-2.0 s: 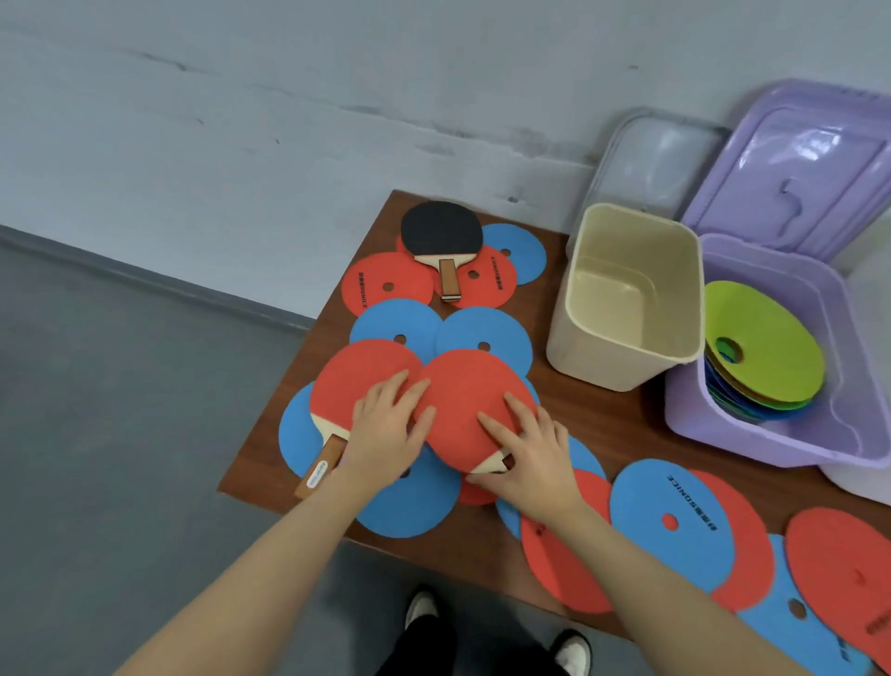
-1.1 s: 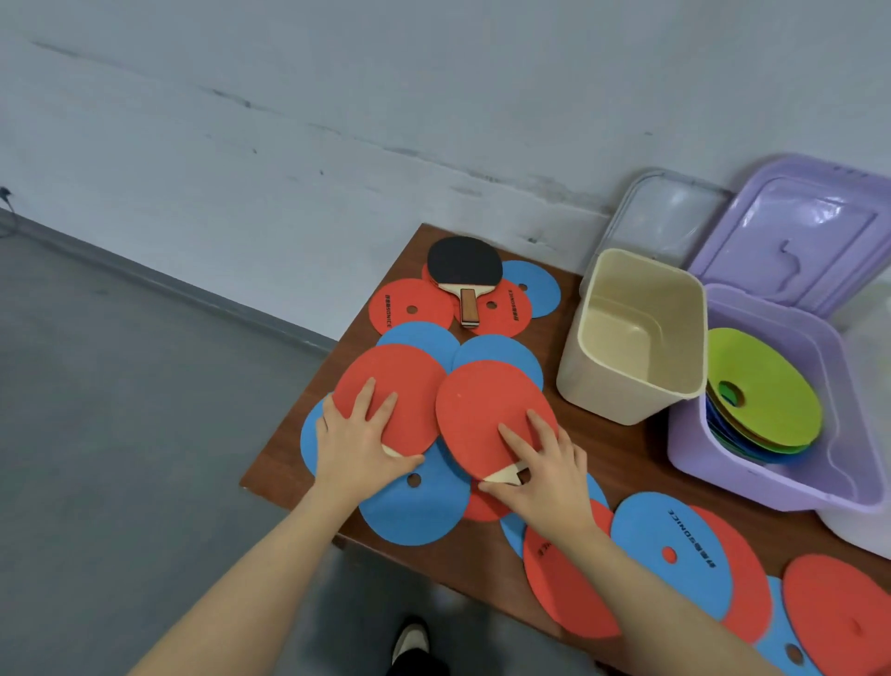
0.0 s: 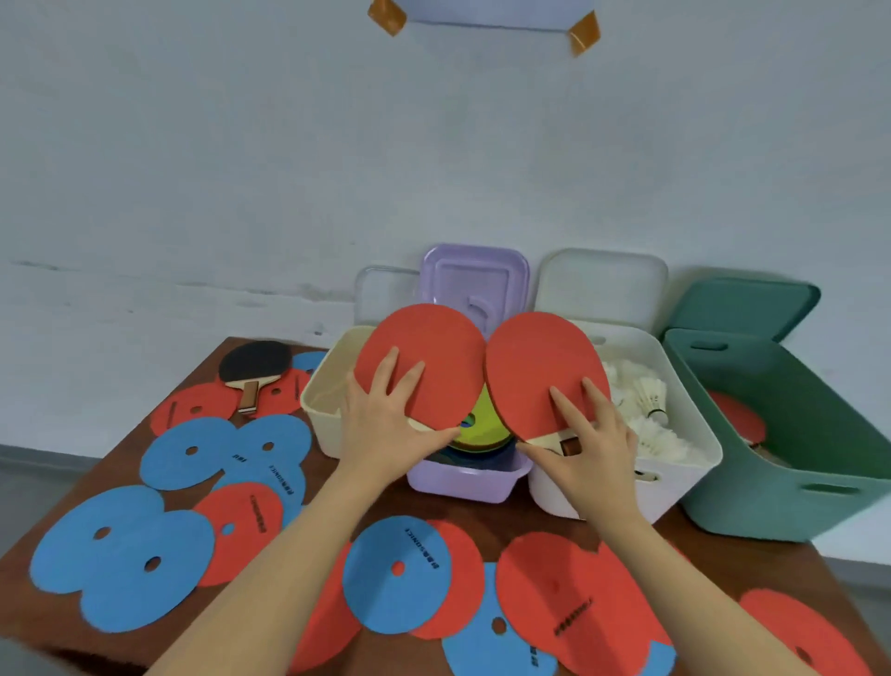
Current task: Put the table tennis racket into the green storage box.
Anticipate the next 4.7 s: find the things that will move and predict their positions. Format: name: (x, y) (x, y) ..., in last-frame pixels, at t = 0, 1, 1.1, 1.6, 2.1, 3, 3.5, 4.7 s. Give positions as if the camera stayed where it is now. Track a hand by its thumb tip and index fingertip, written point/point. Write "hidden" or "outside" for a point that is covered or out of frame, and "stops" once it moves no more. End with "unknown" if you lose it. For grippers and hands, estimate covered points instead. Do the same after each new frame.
red table tennis racket: (418, 374) (660, 328) (683, 333) (753, 355) (746, 403) (740, 413) stops
red table tennis racket: (546, 383) (782, 354) (772, 375) (828, 418) (828, 418) hidden hidden hidden
left hand: (458, 426)/(418, 364) (722, 364)/(667, 312) (747, 369)/(694, 317) (827, 384)/(760, 341) (771, 391)/(751, 358) (486, 417)/(471, 406) (336, 395)/(331, 370) (231, 360)/(235, 344)
right hand: (523, 441)/(549, 390) (751, 395)/(766, 360) (750, 416)/(753, 379) (839, 362)/(820, 342) (790, 399)/(775, 387) (545, 394)/(531, 386) (406, 387)/(396, 380) (230, 385)/(262, 352)

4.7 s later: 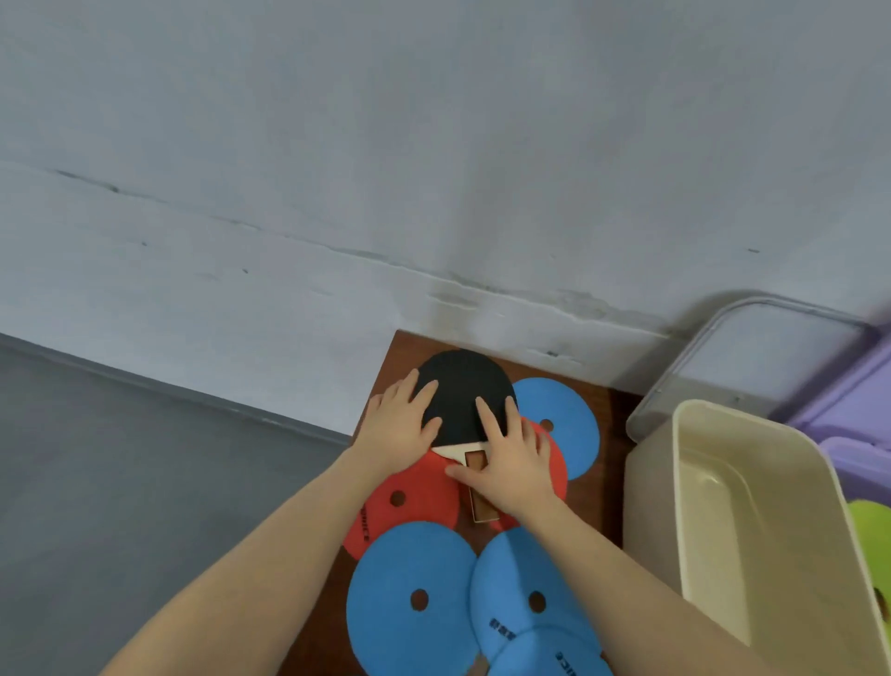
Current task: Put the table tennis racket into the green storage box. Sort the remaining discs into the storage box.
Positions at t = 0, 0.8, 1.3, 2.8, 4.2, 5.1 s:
black table tennis racket: (465, 407) (473, 507) (468, 520) outside outside outside
left hand: (438, 412)/(433, 372) (444, 503)/(439, 464) (443, 522)/(432, 482) outside outside outside
right hand: (446, 463)/(480, 395) (465, 594)/(473, 531) (461, 631)/(471, 549) outside outside outside

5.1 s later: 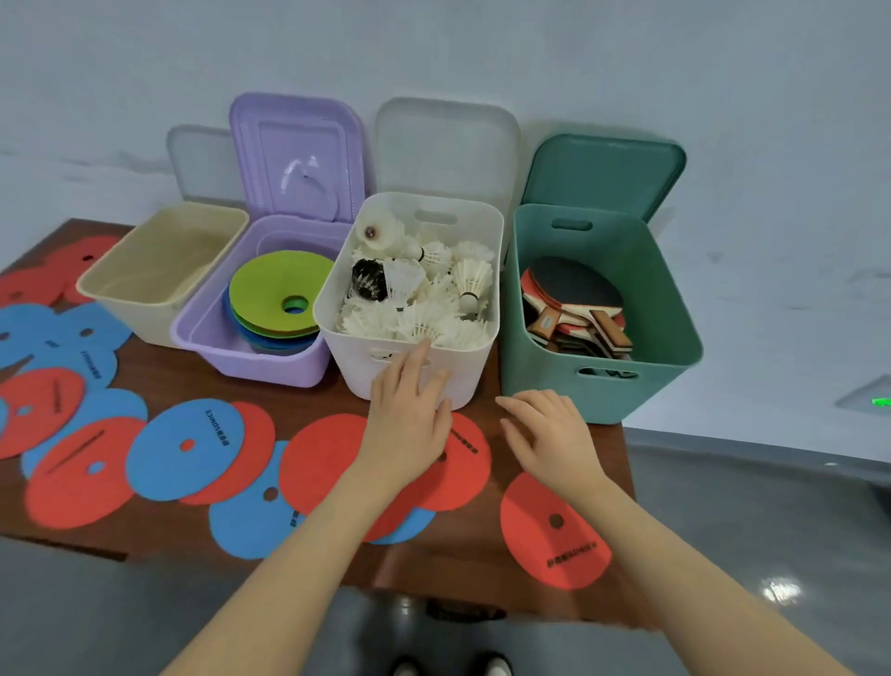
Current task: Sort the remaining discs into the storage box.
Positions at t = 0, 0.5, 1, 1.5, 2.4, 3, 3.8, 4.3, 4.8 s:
red flat disc: (555, 527) (556, 523) (557, 531) (456, 474) (457, 487) (519, 482) (463, 478) (432, 494) (436, 497)
red flat disc: (452, 463) (452, 463) (452, 463) (454, 452) (458, 433) (509, 426) (446, 419) hidden hidden
red flat disc: (329, 461) (329, 461) (329, 461) (329, 461) (329, 461) (329, 461) (374, 469) (392, 449) hidden
red flat disc: (387, 513) (387, 513) (387, 513) (387, 513) (387, 513) (387, 513) (387, 513) (404, 458) hidden
blue flat disc: (409, 527) (409, 527) (409, 527) (409, 527) (409, 527) (409, 527) (409, 527) (394, 493) (380, 464)
left hand: (443, 402)/(441, 380) (526, 526)/(516, 477) (542, 544)/(528, 486) (425, 500)/(419, 441) (453, 488)/(442, 430) (503, 485)/(486, 421) (442, 473)/(412, 419) (406, 488)/(368, 445) (412, 497)/(378, 456)
right hand: (506, 417)/(499, 402) (541, 516)/(571, 457) (557, 522)/(569, 468) (472, 474)/(480, 415) (479, 492)/(501, 444) (552, 477)/(556, 434) (496, 456)/(487, 419) (454, 484)/(480, 450) (455, 487)/(484, 458)

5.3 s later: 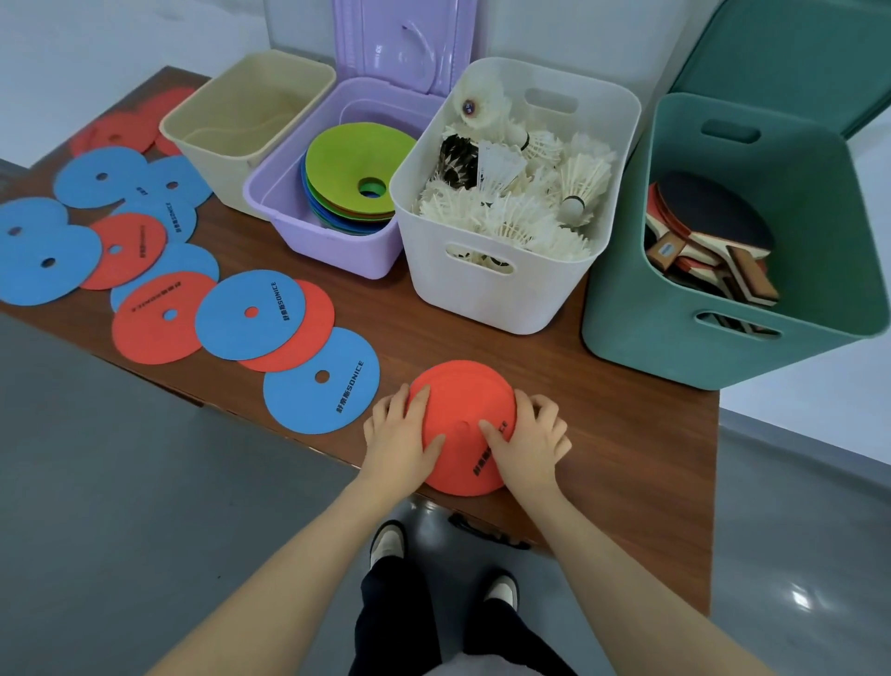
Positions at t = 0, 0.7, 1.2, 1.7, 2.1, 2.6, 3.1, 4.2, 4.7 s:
red flat disc: (464, 428) (459, 435) (370, 352) (241, 191) (244, 98) (277, 132) (254, 148) stops
blue flat disc: (251, 314) (251, 314) (251, 314) (251, 314) (251, 314) (251, 314) (251, 314) (257, 317) (277, 339)
red flat disc: (308, 329) (308, 329) (308, 329) (308, 329) (308, 329) (308, 329) (308, 329) (307, 330) (292, 289)
left hand: (443, 426)/(422, 377) (450, 433)/(416, 378) (349, 352)/(303, 290) (203, 181)/(160, 107) (211, 78)/(175, 10) (244, 100)/(243, 50) (212, 99)/(222, 70) (244, 320)/(244, 276) (259, 337)/(269, 286)
right hand: (483, 419)/(517, 389) (478, 424)/(504, 376) (383, 339)/(405, 286) (231, 172)/(258, 113) (239, 65)/(256, 13) (271, 99)/(300, 73) (253, 111)/(272, 104) (289, 330)/(341, 308) (294, 339)/(326, 311)

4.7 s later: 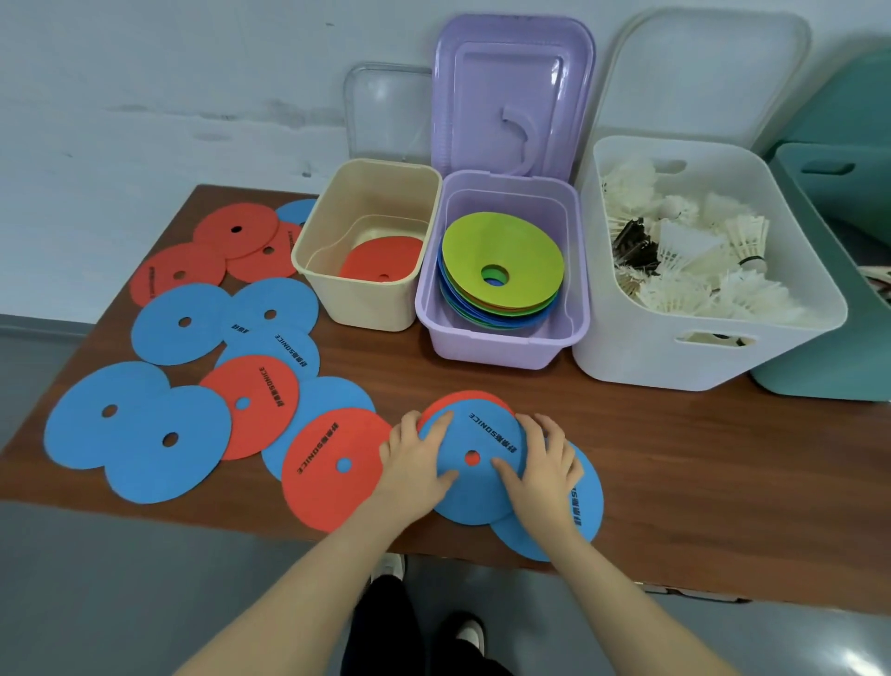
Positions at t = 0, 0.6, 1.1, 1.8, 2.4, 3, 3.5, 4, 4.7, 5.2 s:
blue flat disc: (473, 460) (541, 495) (549, 507) (470, 444) (366, 216) (365, 262) (353, 264) stops
red flat disc: (469, 401) (536, 431) (545, 440) (460, 369) (368, 154) (385, 232) (382, 239) stops
blue flat disc: (554, 505) (547, 551) hidden hidden hidden hidden hidden hidden hidden hidden
red flat disc: (338, 467) (338, 467) (338, 467) (338, 467) (338, 467) (338, 467) (338, 467) (347, 468) (307, 441) (177, 441)
blue flat disc: (168, 443) (168, 443) (168, 443) (168, 443) (168, 443) (168, 443) (168, 443) (168, 443) (168, 443) (194, 398)
left hand: (457, 464)/(446, 405) (514, 493)/(501, 432) (527, 518)/(522, 452) (452, 442)/(417, 379) (341, 206)/(306, 143) (330, 219)/(335, 181) (287, 360)/(287, 329) (319, 484)/(310, 424) (265, 442)/(266, 387) (152, 438)/(138, 388)
right hand: (495, 456)/(517, 417) (570, 492)/(616, 469) (581, 497)/(602, 466) (499, 426)/(506, 382) (383, 185)/(392, 138) (389, 240)/(395, 219) (344, 370)/(355, 356) (359, 470)/(396, 427) (328, 444)/(354, 398) (203, 435)/(236, 393)

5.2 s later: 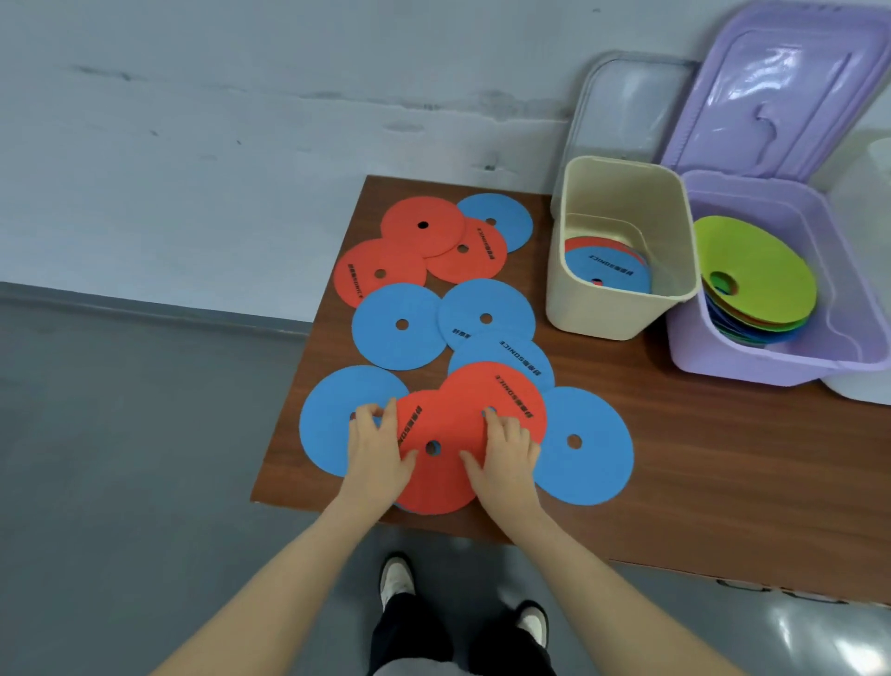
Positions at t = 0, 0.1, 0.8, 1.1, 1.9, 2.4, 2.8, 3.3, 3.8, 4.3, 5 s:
red flat disc: (433, 450) (429, 453) (446, 436) (488, 415) (490, 429) (518, 305) (621, 216) (620, 256) stops
blue flat disc: (444, 406) (449, 398) (470, 382) hidden hidden hidden hidden hidden hidden hidden hidden
red flat disc: (501, 396) (501, 396) (501, 396) (497, 408) (500, 421) (530, 295) (558, 266) (586, 237) (567, 252) stops
blue flat disc: (578, 445) (578, 445) (578, 445) (578, 445) (578, 445) (578, 445) (578, 445) (578, 445) (578, 445) (578, 444) (516, 382)
left hand: (414, 447)/(390, 395) (408, 445)/(383, 397) (424, 433)/(419, 375) (467, 418)/(444, 358) (465, 428)/(456, 378) (497, 302)/(472, 246) (610, 206)/(594, 147) (602, 224)/(596, 193) (567, 315)/(560, 297) (553, 460)/(534, 404) (498, 380)/(479, 340)
right hand: (466, 446)/(487, 403) (458, 455)/(481, 415) (477, 440)/(497, 401) (515, 417)/(547, 390) (522, 427)/(540, 391) (556, 310)/(586, 266) (666, 210)/(697, 167) (661, 250)/(671, 219) (634, 336)/(626, 318) (584, 446)/(633, 418) (539, 389)/(566, 355)

